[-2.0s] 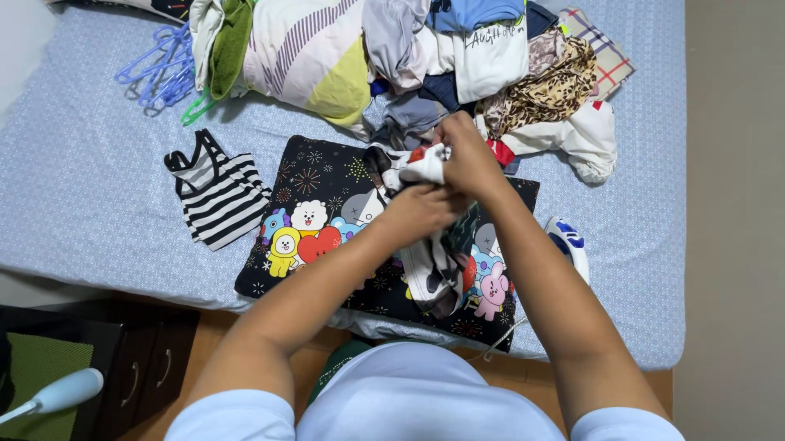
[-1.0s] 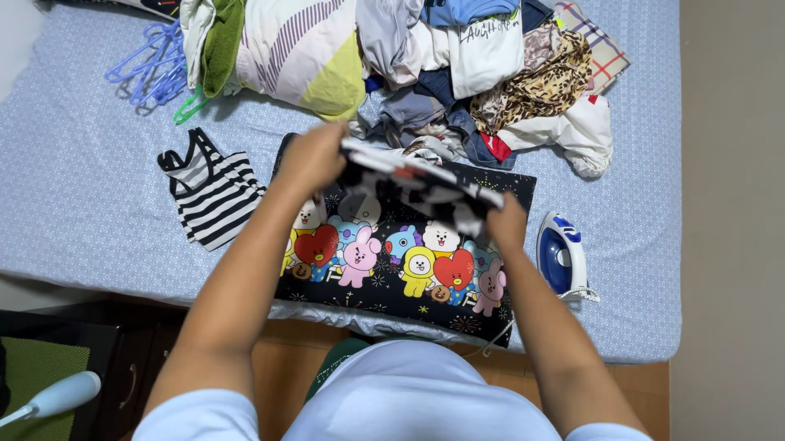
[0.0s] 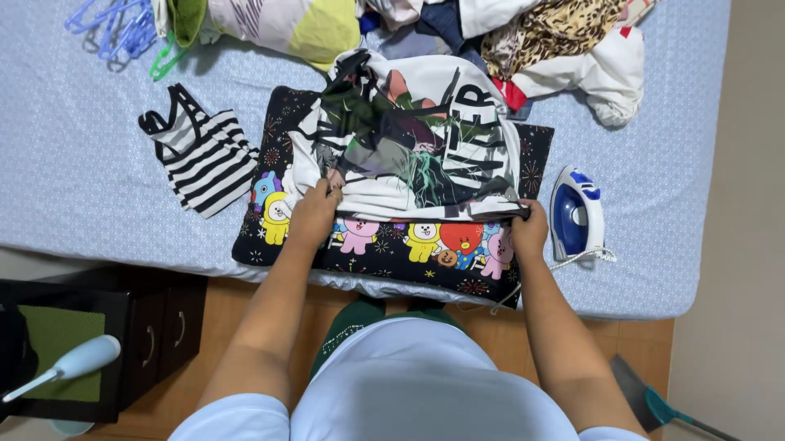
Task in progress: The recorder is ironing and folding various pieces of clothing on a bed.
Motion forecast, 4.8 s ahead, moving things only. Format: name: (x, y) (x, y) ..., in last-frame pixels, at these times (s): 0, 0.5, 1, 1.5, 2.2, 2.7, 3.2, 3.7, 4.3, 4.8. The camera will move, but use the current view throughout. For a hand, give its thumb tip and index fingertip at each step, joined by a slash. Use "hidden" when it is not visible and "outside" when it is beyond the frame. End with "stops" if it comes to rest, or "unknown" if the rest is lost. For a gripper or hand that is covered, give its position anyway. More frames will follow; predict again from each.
white anime-print shirt: (411, 141) (445, 84) (383, 152) (375, 147) (382, 169) stops
blue and white iron: (577, 217) (577, 217) (577, 217) (577, 217) (577, 217) (562, 212) (553, 223) (419, 212) (344, 216) (323, 207)
left hand: (328, 206)/(337, 195) (283, 67)/(282, 41) (311, 208)/(311, 185) (344, 186)/(347, 175) (350, 238)/(352, 228) (382, 242)/(375, 224) (390, 237)/(371, 196) (385, 231)/(357, 191) (386, 240)/(343, 195) (369, 231)/(325, 195)
right hand: (519, 219)/(520, 203) (587, 107)/(592, 94) (504, 218)/(508, 213) (491, 191)/(498, 177) (499, 238)/(498, 226) (545, 220)/(565, 209) (566, 225)/(569, 225) (454, 224)/(457, 209) (406, 216)/(413, 206) (386, 198)/(396, 187)

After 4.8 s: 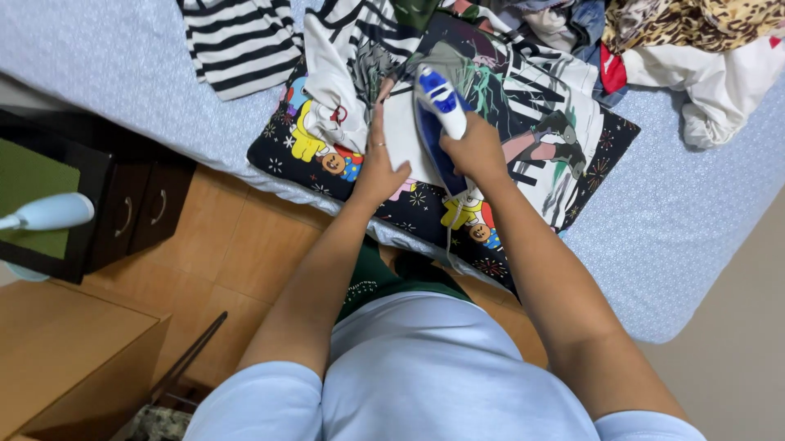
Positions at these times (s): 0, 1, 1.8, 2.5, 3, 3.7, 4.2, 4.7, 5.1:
white anime-print shirt: (472, 98) (472, 98) (472, 98) (472, 98) (472, 98) (472, 98) (472, 95) (496, 116) (494, 113)
blue and white iron: (440, 129) (580, 178) (515, 183) (498, 162) (598, 206) (598, 214) (631, 223) stops
left hand: (409, 166)/(378, 106) (472, 189)/(482, 138) (441, 185)/(422, 119) (438, 187)/(417, 118) (480, 207)/(515, 167) (488, 183)/(516, 165) (528, 198)/(558, 174) (530, 215)/(555, 186) (379, 113)/(342, 86)
right hand: (446, 136)/(460, 127) (571, 186)/(576, 184) (521, 198)/(524, 178) (495, 183)/(503, 161) (597, 215)/(599, 211) (591, 208)/(626, 214) (587, 150)/(585, 139) (610, 216)/(613, 205) (517, 202)/(526, 185)

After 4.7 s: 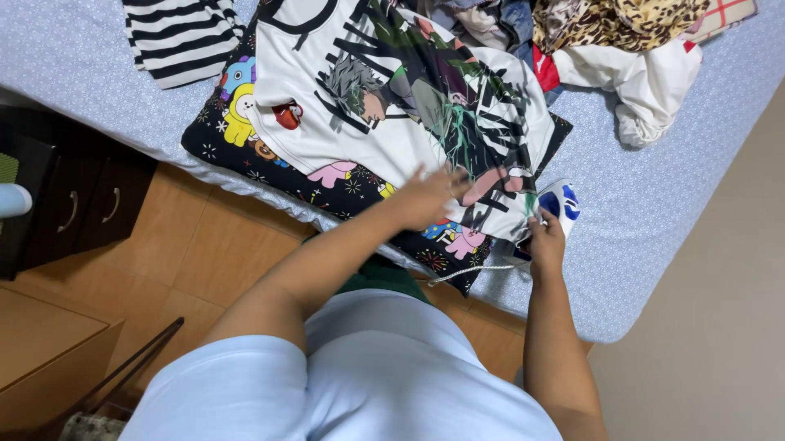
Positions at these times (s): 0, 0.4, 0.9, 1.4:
white anime-print shirt: (405, 110) (396, 105) (402, 105) (386, 106)
left hand: (448, 213)/(472, 184) (293, 103)/(250, 72) (282, 123)/(267, 117) (273, 141)/(255, 124)
right hand: (531, 218)/(535, 207) (431, 199)/(439, 181) (370, 172)/(358, 147) (358, 190)/(338, 168)

